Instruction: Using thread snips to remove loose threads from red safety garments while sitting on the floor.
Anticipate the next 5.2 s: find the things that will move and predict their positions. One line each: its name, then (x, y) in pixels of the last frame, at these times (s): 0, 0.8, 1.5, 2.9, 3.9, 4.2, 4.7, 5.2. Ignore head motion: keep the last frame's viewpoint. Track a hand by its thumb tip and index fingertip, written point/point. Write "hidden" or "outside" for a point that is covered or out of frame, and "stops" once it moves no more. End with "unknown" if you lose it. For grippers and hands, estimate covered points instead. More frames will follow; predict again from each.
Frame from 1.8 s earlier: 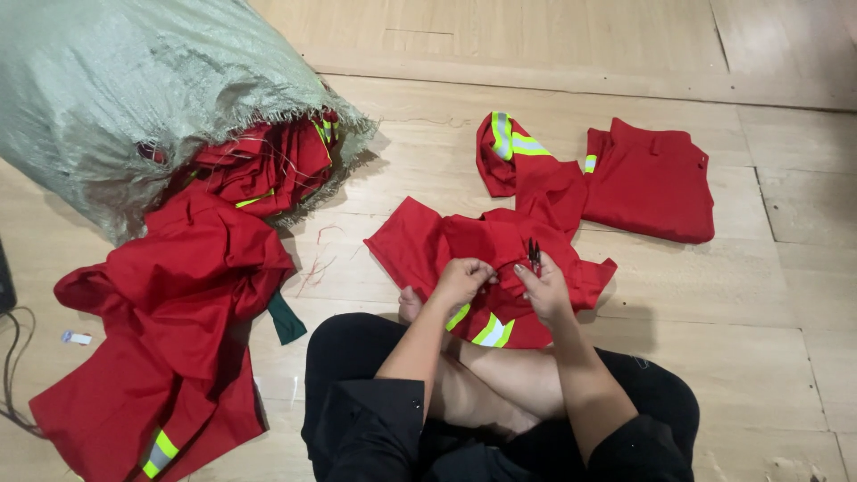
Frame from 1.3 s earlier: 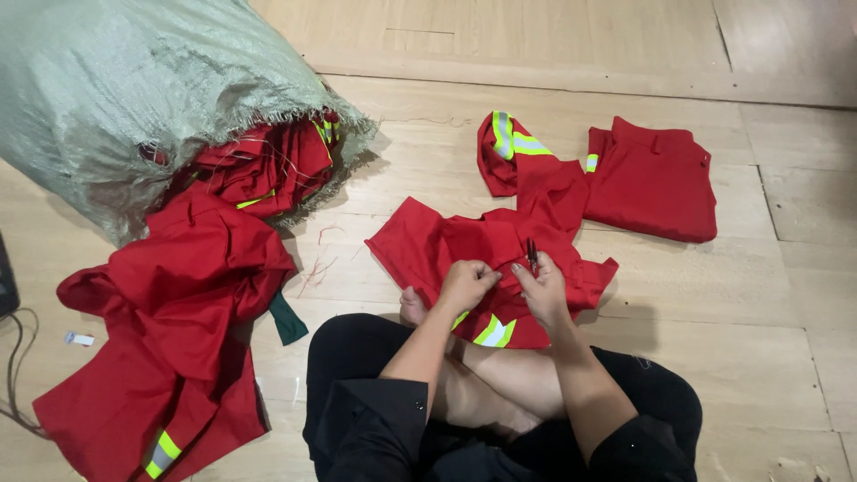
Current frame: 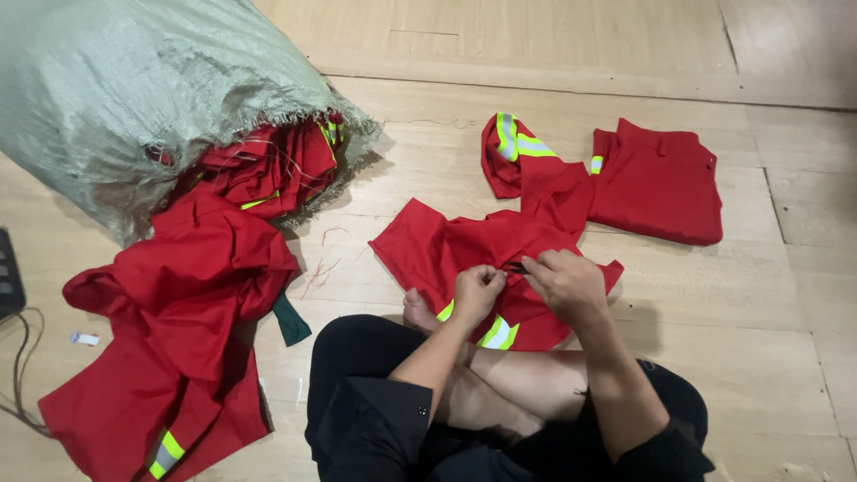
black thread snips: (518, 269) (510, 270) (530, 273) (530, 266) (542, 255) (517, 265) stops
left hand: (504, 278)/(502, 278) (507, 275)/(507, 273) (515, 281)/(518, 283) (495, 255)/(493, 246) (510, 268)/(501, 259) (501, 262)/(490, 254) stops
right hand: (527, 273)/(528, 264) (521, 271)/(527, 272) (538, 280)/(547, 276) (517, 270)/(514, 270) (530, 260)/(526, 254) (518, 275)/(522, 273) (519, 276)/(528, 276) (521, 276)/(532, 274)

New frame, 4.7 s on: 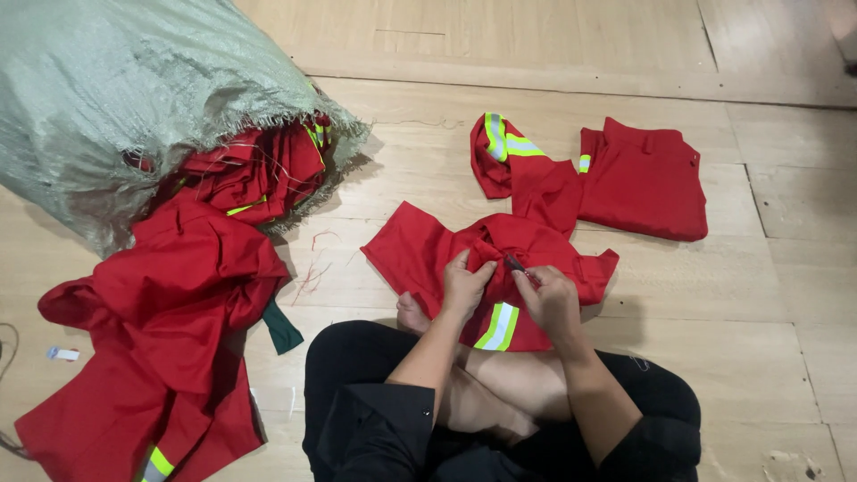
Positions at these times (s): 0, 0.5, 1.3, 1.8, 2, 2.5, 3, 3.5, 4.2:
red safety trousers with reflective stripes: (516, 240) (516, 240) (518, 241) (546, 249) (556, 248) (552, 244) (547, 243) stops
black thread snips: (517, 266) (517, 266) (541, 262) hidden hidden hidden hidden hidden hidden
left hand: (494, 263)/(487, 255) (497, 263)/(489, 254) (499, 261)/(505, 252) (464, 286)/(456, 273) (468, 287)/(456, 277) (455, 259)/(444, 254) (436, 241)/(439, 243) (391, 221)/(393, 222) (377, 228)/(357, 233)
right hand: (515, 276)/(524, 276) (517, 276)/(527, 274) (512, 270)/(530, 260) (637, 245)/(641, 254) (661, 252)/(666, 260) (656, 243)/(657, 251) (651, 240)/(653, 247) (644, 233)/(645, 245) (655, 245)/(657, 251)

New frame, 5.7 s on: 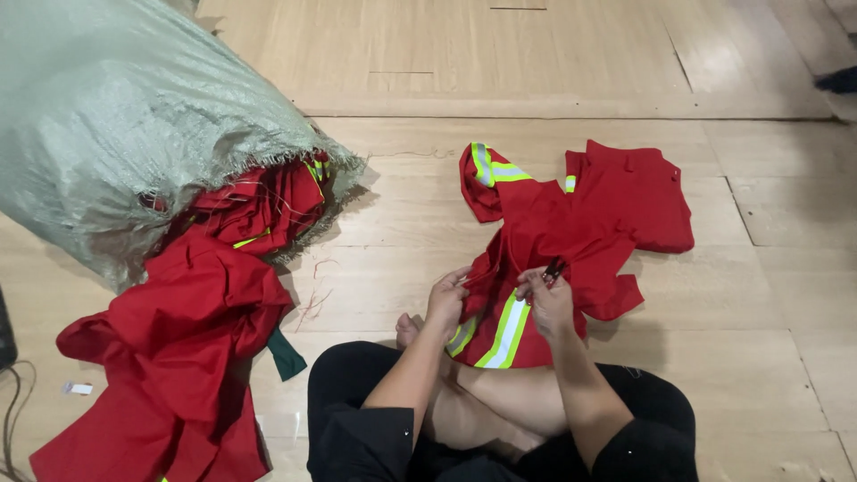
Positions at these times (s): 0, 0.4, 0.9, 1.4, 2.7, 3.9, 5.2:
black thread snips: (553, 270) (589, 259) (553, 271) (516, 282) (514, 279) (471, 275) (451, 257)
left hand: (470, 291)/(471, 266) (452, 284)/(451, 256) (452, 280)/(452, 257) (476, 296)/(485, 268) (493, 304)/(507, 278) (433, 254)/(435, 253) (432, 248)/(432, 249)
right hand: (529, 270)/(523, 276) (566, 261)/(569, 266) (660, 283)/(656, 273) (493, 283)/(500, 270) (504, 284)/(500, 281) (473, 288)/(477, 264) (451, 266)/(457, 265)

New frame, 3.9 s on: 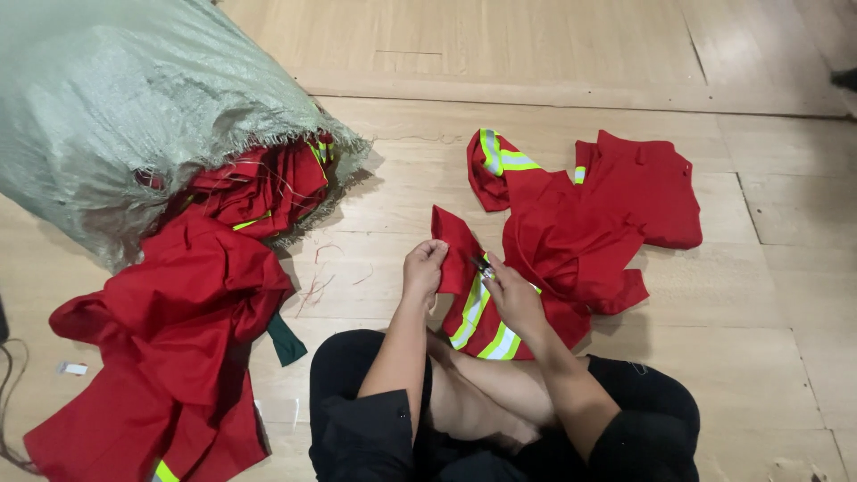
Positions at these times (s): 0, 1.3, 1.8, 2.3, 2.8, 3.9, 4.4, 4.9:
black thread snips: (483, 268) (464, 248) (461, 249) (470, 249) (483, 249) (484, 254) stops
left hand: (444, 245)/(446, 243) (444, 238)/(444, 239) (441, 240)/(440, 240) (432, 236)/(435, 240) (396, 236)/(357, 235) (446, 251)/(448, 225) (452, 251)/(453, 226) (457, 256)/(458, 230)
right hand: (485, 281)/(490, 256) (464, 258)/(470, 256) (460, 259)/(465, 258) (471, 257)/(467, 259) (459, 261)/(470, 258) (473, 259)/(471, 264) (477, 266)/(483, 253) (476, 267)/(483, 254)

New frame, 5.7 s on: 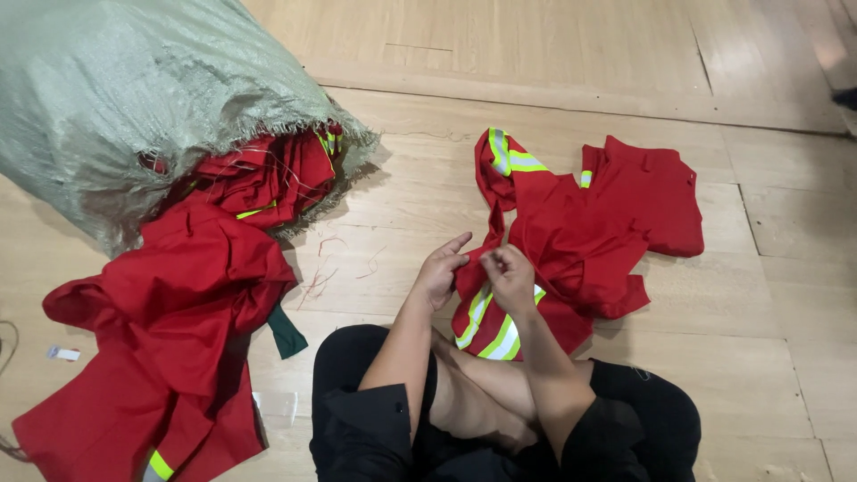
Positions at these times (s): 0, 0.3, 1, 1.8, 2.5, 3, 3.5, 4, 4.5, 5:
black thread snips: (498, 262) (504, 265) (488, 260) (508, 262) (505, 264) (487, 274) (503, 266) (494, 266) (510, 268) (531, 262)
right hand: (482, 255)/(484, 258) (509, 263)/(506, 276) (485, 267)/(493, 270) (514, 258)/(507, 260) (501, 265)/(507, 264) (490, 270)/(484, 265) (502, 271)/(503, 265) (493, 275)/(498, 269) (491, 270)/(508, 251) (523, 250)/(517, 251)

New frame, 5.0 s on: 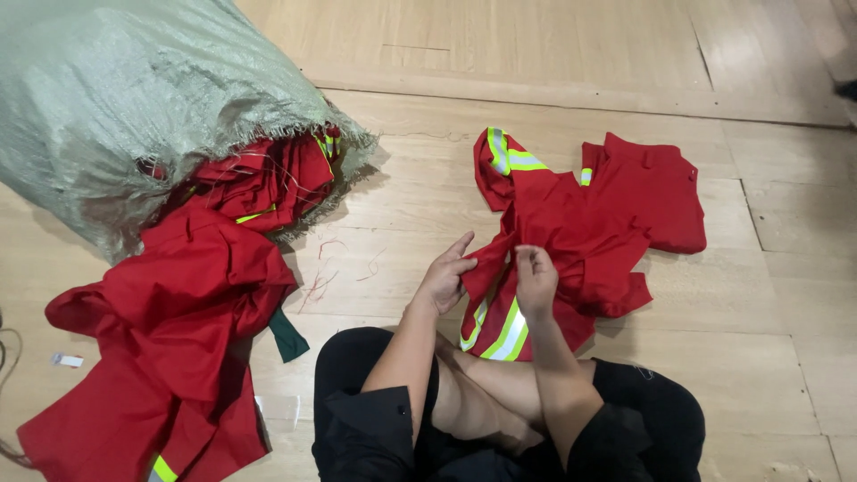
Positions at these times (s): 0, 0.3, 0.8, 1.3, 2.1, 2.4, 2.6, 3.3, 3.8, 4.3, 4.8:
red safety trousers with reflective stripes: (554, 246) (553, 250) (552, 249) (553, 250) (552, 248) (548, 234) (555, 238) (552, 245) (555, 249) (558, 263) (565, 261)
black thread snips: (530, 262) (499, 264) (515, 263) (517, 265) (502, 264) (556, 239) (545, 238) (548, 252) (535, 270) (652, 265) (614, 261)
left hand: (475, 262)/(469, 235) (472, 258)/(467, 233) (473, 261)/(468, 231) (481, 267)/(470, 233) (473, 260)/(468, 231) (492, 278)/(507, 256) (510, 284)/(516, 272) (449, 237)/(455, 240) (473, 273)/(472, 254) (432, 247)/(419, 229) (465, 251)/(458, 237)
right hand: (522, 250)/(516, 251) (494, 270)/(503, 264) (513, 265)/(512, 258) (504, 251)/(500, 253) (499, 266)/(500, 268) (525, 238)/(539, 235) (522, 247)/(525, 252) (528, 260)/(529, 263) (520, 268)/(520, 269) (630, 264)/(641, 267) (591, 260)/(617, 249)

